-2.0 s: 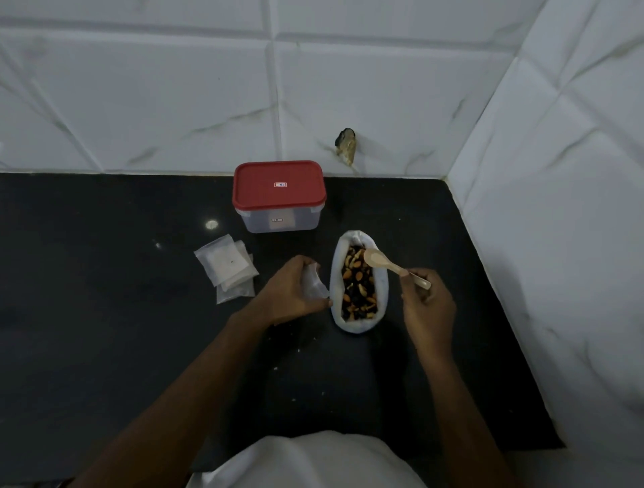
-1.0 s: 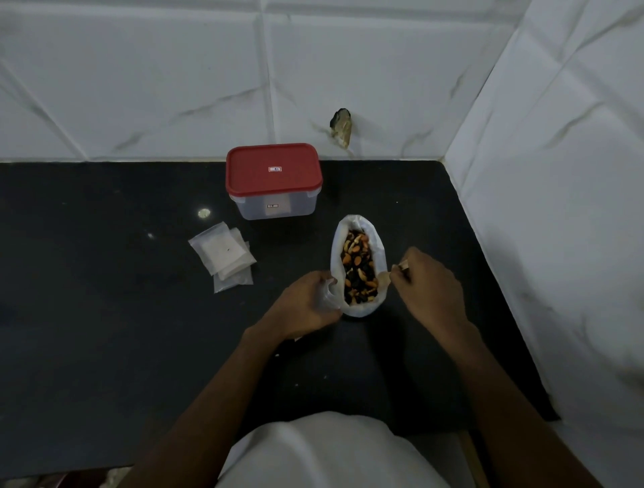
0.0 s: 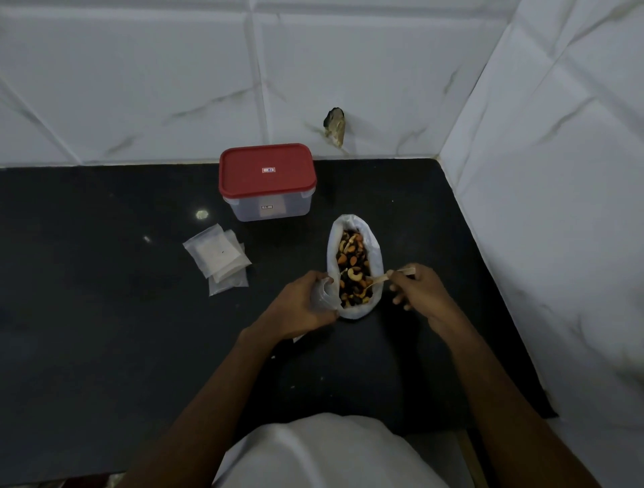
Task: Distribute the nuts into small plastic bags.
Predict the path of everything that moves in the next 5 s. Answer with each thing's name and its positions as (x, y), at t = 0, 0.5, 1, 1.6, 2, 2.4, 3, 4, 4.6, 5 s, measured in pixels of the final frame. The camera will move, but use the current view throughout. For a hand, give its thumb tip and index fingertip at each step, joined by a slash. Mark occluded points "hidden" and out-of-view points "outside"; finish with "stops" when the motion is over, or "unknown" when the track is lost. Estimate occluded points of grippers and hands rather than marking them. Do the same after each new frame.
wooden spoon: (382, 279) (383, 289) (383, 284) (370, 280) (348, 284) (333, 276) (395, 283) (369, 289) (376, 288) (367, 277)
small clear zip bag: (323, 296) (320, 295) (318, 289) (326, 288) (323, 288) (310, 285) (272, 280) (318, 310) (318, 295) (323, 289)
left hand: (337, 313)/(332, 276) (334, 312)/(328, 277) (336, 305)/(325, 269) (341, 305)/(330, 264) (335, 304)/(329, 269) (323, 297)/(318, 264) (284, 276)/(280, 247) (328, 319)/(326, 288) (322, 302)/(324, 270) (329, 301)/(329, 265)
right hand: (390, 272)/(389, 278) (394, 286)/(389, 295) (397, 280)/(394, 289) (387, 276)/(380, 286) (345, 284)/(343, 284) (344, 282)/(340, 278) (404, 277)/(407, 285) (375, 283)/(375, 295) (392, 284)/(388, 292) (384, 270)/(379, 282)

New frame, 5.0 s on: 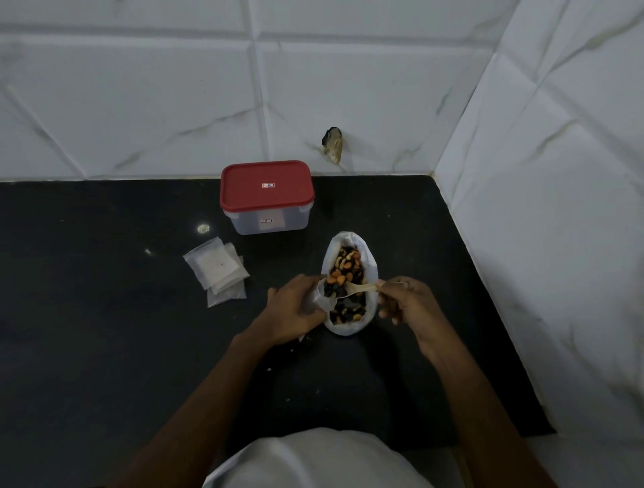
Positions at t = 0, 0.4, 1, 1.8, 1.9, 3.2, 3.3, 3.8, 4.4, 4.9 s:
wooden spoon: (362, 288) (341, 294) (357, 296) stops
small clear zip bag: (319, 300) (317, 302) (308, 308) (263, 320) (251, 326) (238, 331) stops
left hand: (325, 312)/(326, 276) (326, 313)/(324, 284) (316, 306)/(311, 287) (259, 301)/(264, 292) (249, 302)/(257, 305) (235, 309)/(239, 307) (235, 309)/(240, 308) (233, 309)/(239, 306) (234, 312)/(239, 309) (233, 311)/(241, 311)
right hand: (378, 281)/(374, 293) (350, 298)/(344, 295) (367, 304)/(374, 303) (288, 296)/(282, 295) (273, 300)/(271, 301) (251, 306)/(251, 313) (251, 304)/(251, 314) (251, 308)/(251, 314) (252, 308)/(250, 313) (251, 307)/(251, 319)

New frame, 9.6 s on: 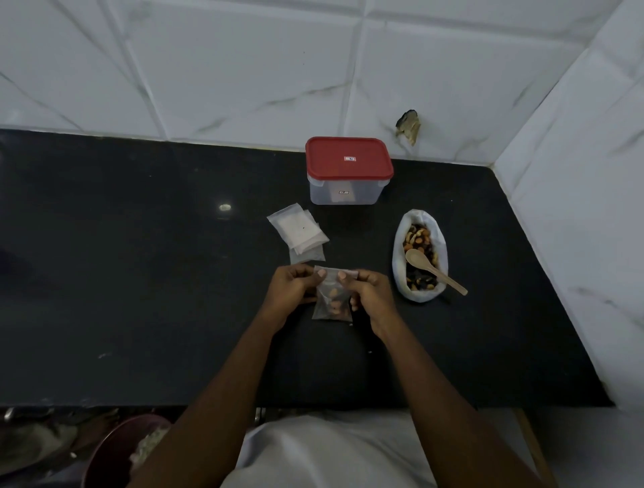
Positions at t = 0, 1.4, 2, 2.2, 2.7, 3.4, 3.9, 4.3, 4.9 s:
small clear zip bag: (334, 294) (311, 291) stops
small clear zip bag: (294, 225) (290, 224) (322, 230) (331, 239) (378, 247) (405, 259) (427, 258) (429, 275) (419, 255)
left hand: (323, 273)/(326, 277) (282, 230)/(271, 229) (306, 224)/(312, 228) (318, 224)/(325, 221) (373, 234)/(370, 216) (377, 248)/(379, 243) (381, 261)/(381, 255) (417, 233)/(416, 231) (426, 273)/(419, 235)
right hand: (338, 275)/(337, 280) (312, 228)/(318, 220) (341, 210)/(343, 198) (356, 227)/(353, 221) (406, 252)/(403, 244) (424, 261)/(421, 261) (443, 264)/(440, 254) (447, 278)/(440, 271) (430, 252)/(420, 248)

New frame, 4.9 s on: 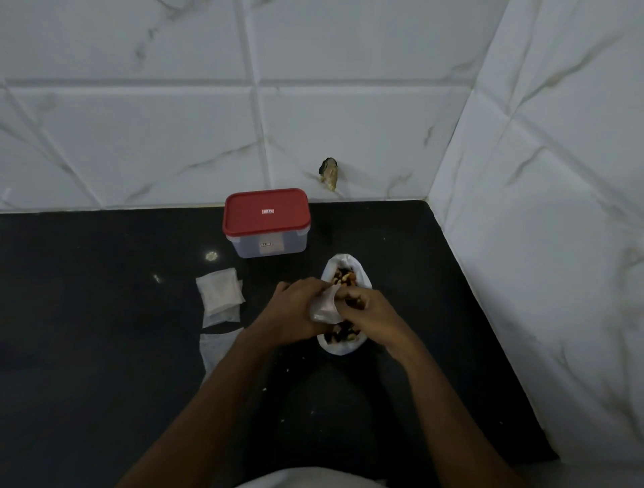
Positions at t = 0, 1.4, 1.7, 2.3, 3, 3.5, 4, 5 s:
wooden spoon: hidden (380, 296) (376, 300) (364, 309) (365, 303) (340, 300) (348, 290) (359, 318)
small clear zip bag: (326, 306) (309, 318) (310, 319) (311, 320) (311, 305) (317, 300) (312, 299) (311, 326)
left hand: (337, 324)/(332, 283) (321, 337)/(315, 296) (323, 337)/(316, 301) (326, 338)/(320, 307) (327, 322)/(314, 289) (334, 316)/(322, 286) (329, 311)/(314, 285) (322, 340)/(315, 312)
right hand: (333, 303)/(326, 299) (389, 288)/(391, 296) (381, 288)/(386, 293) (373, 307)/(368, 314) (382, 301)/(377, 307) (344, 300)/(338, 301) (363, 294)/(359, 293) (370, 312)/(371, 323)

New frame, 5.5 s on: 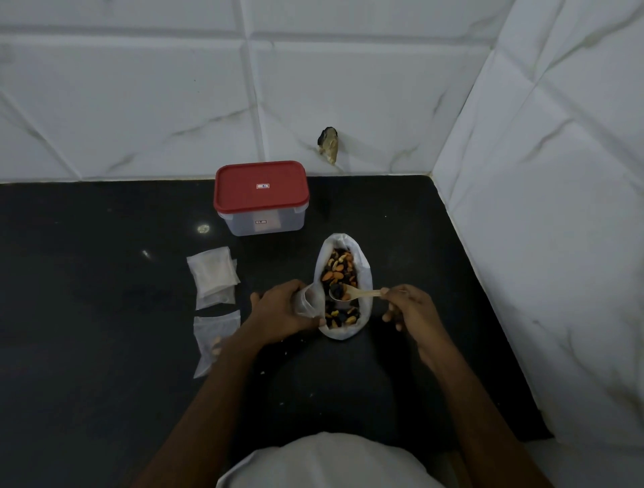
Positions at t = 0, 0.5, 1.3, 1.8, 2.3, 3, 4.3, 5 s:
wooden spoon: (362, 294) (327, 297) (357, 299) (365, 302) stops
small clear zip bag: (308, 301) (306, 297) (287, 287) (285, 297) (265, 333) (253, 326) (255, 329) (258, 328)
left hand: (324, 316)/(312, 289) (327, 315)/(311, 292) (314, 302)/(283, 269) (301, 323)/(272, 271) (256, 312)/(257, 316) (247, 303)/(252, 302) (255, 306)/(255, 308) (246, 305)/(251, 310)
right hand: (383, 289)/(378, 298) (337, 301)/(331, 293) (366, 308)/(373, 303) (296, 294)/(295, 293) (278, 313)/(272, 313) (266, 307)/(262, 310) (270, 305)/(265, 313) (270, 305)/(267, 312)

